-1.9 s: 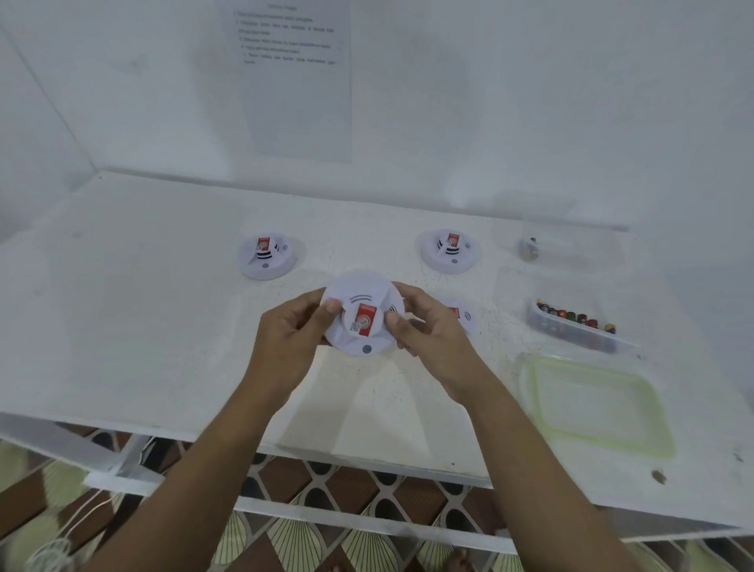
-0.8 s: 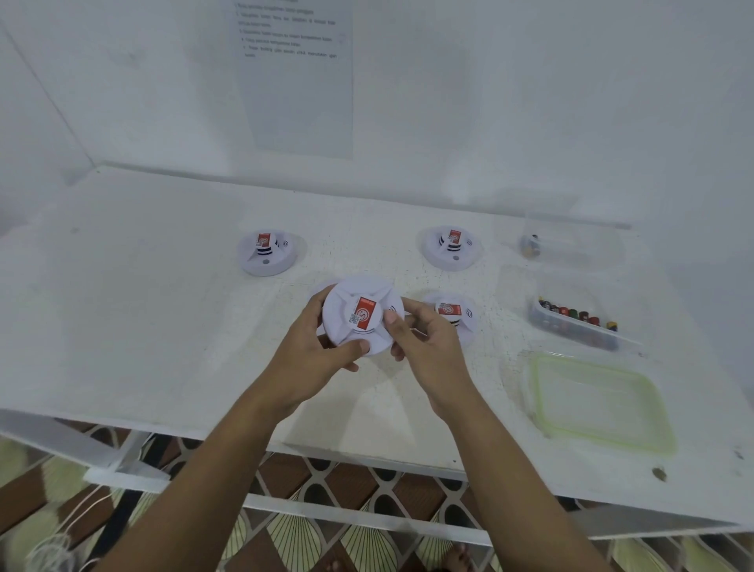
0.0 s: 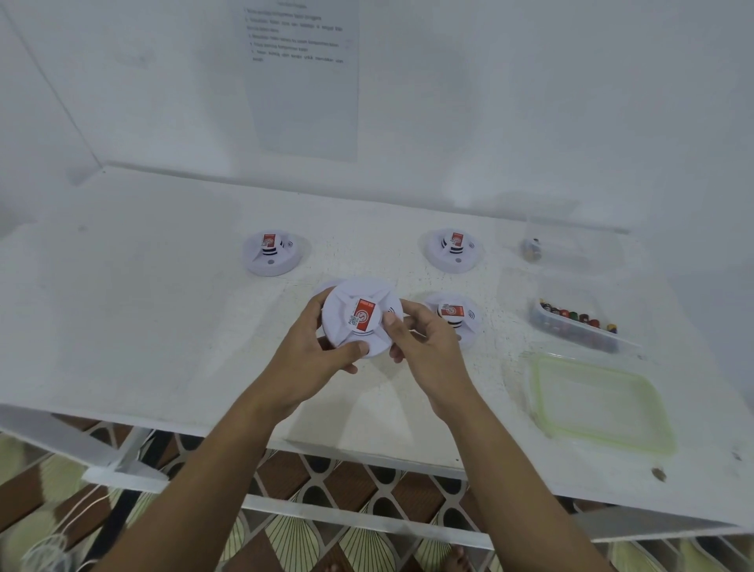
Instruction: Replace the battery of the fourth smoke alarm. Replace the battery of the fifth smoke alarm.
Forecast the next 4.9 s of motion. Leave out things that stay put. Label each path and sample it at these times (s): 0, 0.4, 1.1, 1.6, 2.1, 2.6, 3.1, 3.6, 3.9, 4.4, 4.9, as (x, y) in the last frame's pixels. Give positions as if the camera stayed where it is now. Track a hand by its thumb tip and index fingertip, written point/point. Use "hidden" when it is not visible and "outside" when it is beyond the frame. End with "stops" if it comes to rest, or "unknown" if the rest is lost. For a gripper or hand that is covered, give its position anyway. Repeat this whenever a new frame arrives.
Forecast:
white round smoke alarm: (362, 316) (350, 310) (335, 291) (354, 259) (361, 237) (362, 234) (352, 225) (355, 230) (355, 240) stops
left hand: (366, 342)/(351, 288) (343, 329)/(330, 282) (328, 307)/(311, 260) (350, 274)/(332, 230) (357, 245)/(327, 200) (363, 240)/(338, 212) (351, 228)/(332, 203) (352, 233)/(351, 221) (350, 238)/(341, 246) (310, 233)/(312, 217) (227, 273)/(219, 265)
right hand: (388, 311)/(384, 300) (371, 304)/(376, 288) (360, 280)/(362, 269) (383, 266)/(384, 245) (390, 244)/(390, 224) (390, 236)/(389, 215) (374, 225)/(372, 208) (383, 229)/(377, 220) (384, 238)/(381, 250) (354, 241)/(358, 219) (269, 260)/(283, 225)

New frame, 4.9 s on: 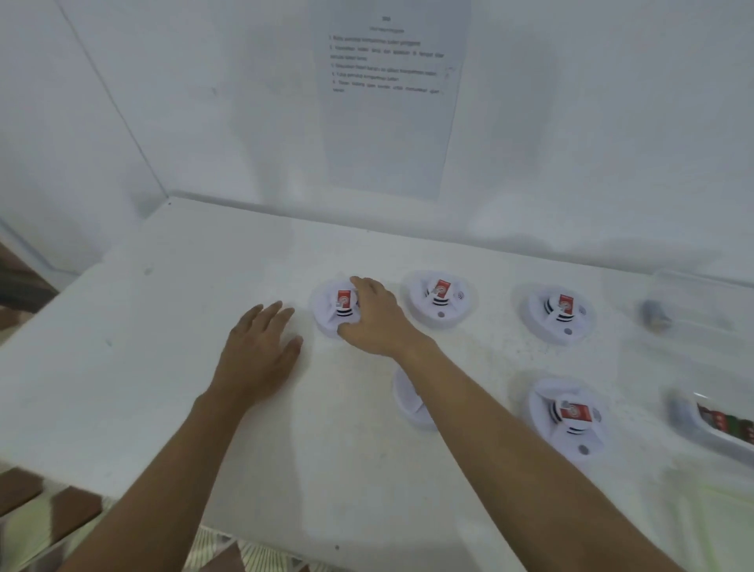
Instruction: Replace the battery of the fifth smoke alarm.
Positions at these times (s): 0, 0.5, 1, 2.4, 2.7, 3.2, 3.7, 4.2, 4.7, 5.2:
white round smoke alarm: (341, 307) (338, 306) (372, 323) (651, 496) (672, 512) (688, 499) (635, 511) (539, 516) outside (666, 567)
white oval cover plate: hidden hidden hidden (684, 515) (669, 514) (557, 525) (595, 571) hidden hidden hidden
dark blue and red battery: hidden hidden hidden hidden (683, 516) (705, 506) (655, 516) (533, 531) outside (633, 555)
blue and yellow battery: hidden hidden hidden hidden (701, 521) (723, 517) (668, 528) (527, 550) outside outside
left hand: (295, 339)/(283, 321) (289, 340)/(282, 321) (293, 340)/(298, 322) (633, 534)/(632, 460) (621, 527)/(603, 462) (542, 554)/(509, 476) (575, 495)/(613, 487) (491, 499)/(501, 458) (538, 533)/(539, 534) (599, 513)/(623, 510)
right hand: (340, 324)/(354, 279) (324, 336)/(342, 282) (339, 345)/(382, 291) (650, 567)/(642, 438) outside/(670, 461) (679, 571)/(703, 453) (633, 542)/(637, 459) (585, 523)/(594, 498) (611, 563)/(594, 513) (704, 545)/(682, 498)

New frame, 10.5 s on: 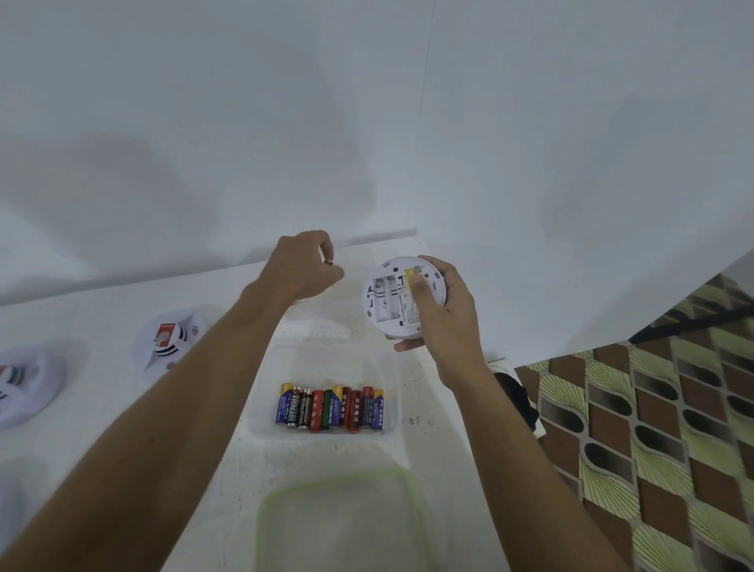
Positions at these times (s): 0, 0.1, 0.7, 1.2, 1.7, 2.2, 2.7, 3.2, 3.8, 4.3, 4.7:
white round smoke alarm: (404, 297) (406, 296) (408, 298) (407, 303) (401, 300) (399, 301) (394, 300) (402, 296) (407, 299) (400, 315) (375, 344)
black and silver battery: (329, 261) (334, 248) (389, 277) (395, 311) (387, 301) (387, 302) (381, 301) (390, 298) (394, 300) (387, 316) (361, 352)
blue and yellow battery: (288, 298) (288, 298) (288, 298) (288, 298) hidden hidden hidden (342, 253) (371, 306) (373, 329) (346, 359)
left hand: (333, 269)/(332, 264) (345, 252)/(353, 254) (387, 262)/(384, 248) (391, 295)/(396, 269) (327, 248)/(342, 250) (293, 303)/(291, 291) (300, 295)/(294, 287) (347, 254)/(347, 242) (376, 324)/(392, 287) (381, 344)/(390, 316) (359, 378)/(360, 323)
right hand: (417, 275)/(416, 260) (419, 273)/(418, 260) (423, 271)/(419, 259) (419, 274)/(415, 263) (414, 277)/(409, 263) (414, 280)/(409, 264) (407, 278)/(405, 263) (417, 274)/(413, 261) (422, 273)/(419, 263) (414, 288)/(409, 275) (385, 313)/(375, 297)

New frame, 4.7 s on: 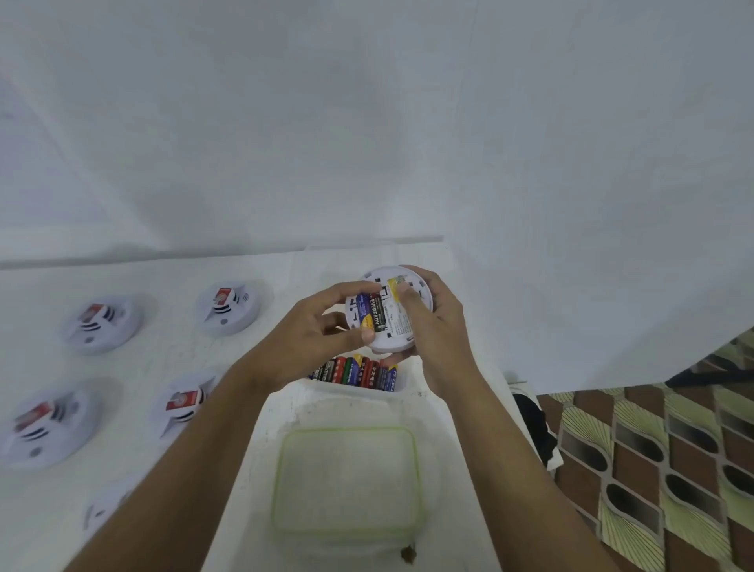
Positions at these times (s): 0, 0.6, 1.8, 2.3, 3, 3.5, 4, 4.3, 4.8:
white round smoke alarm: (390, 308) (290, 347) (139, 467) (88, 468) (87, 462) (73, 465) (81, 470) (87, 465) (88, 472)
white oval cover plate: (108, 505) (108, 505) outside outside outside outside outside outside outside
black and silver battery: (378, 313) (277, 351) (125, 470) hidden hidden hidden hidden hidden hidden
blue and yellow battery: (365, 315) (256, 358) (72, 497) (12, 484) hidden hidden hidden hidden hidden
left hand: (374, 332)/(379, 288) (278, 368)/(278, 323) (33, 493)/(33, 449) (46, 500)/(45, 424) (35, 535)/(39, 439) (49, 507)/(63, 414) (63, 508)/(79, 419) (70, 511)/(86, 414) (55, 523)/(79, 430)
right hand: (400, 283)/(394, 271) (298, 317)/(291, 302) (143, 438)/(144, 417) (101, 490)/(100, 413) (94, 497)/(104, 405) (102, 494)/(96, 408) (93, 511)/(105, 410) (102, 507)/(111, 406) (113, 505)/(118, 408)

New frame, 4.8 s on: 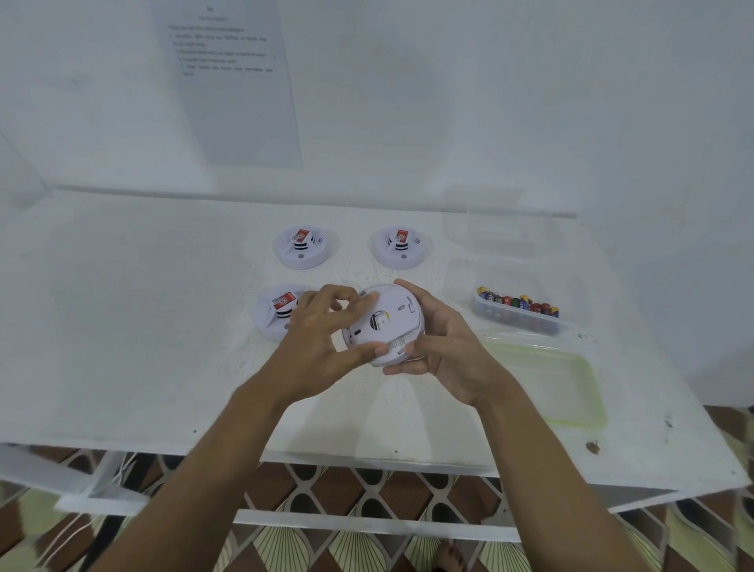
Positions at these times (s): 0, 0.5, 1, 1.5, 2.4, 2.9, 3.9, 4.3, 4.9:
white round smoke alarm: (384, 324) (383, 320) (377, 329) (383, 322) (385, 319) (358, 311) (331, 327) (321, 330) (304, 336)
left hand: (384, 347)/(377, 295) (384, 344)/(379, 289) (375, 357)/(377, 301) (379, 347)/(373, 289) (379, 357)/(377, 307) (330, 301)/(347, 306) (343, 353)/(312, 292) (331, 355)/(299, 292) (316, 361)/(288, 296)
right hand: (401, 350)/(388, 288) (397, 347)/(388, 283) (397, 356)/(381, 295) (398, 350)/(390, 288) (402, 327)/(383, 297) (389, 307)/(378, 299) (358, 330)/(361, 303) (348, 331)/(355, 303) (325, 343)/(335, 311)

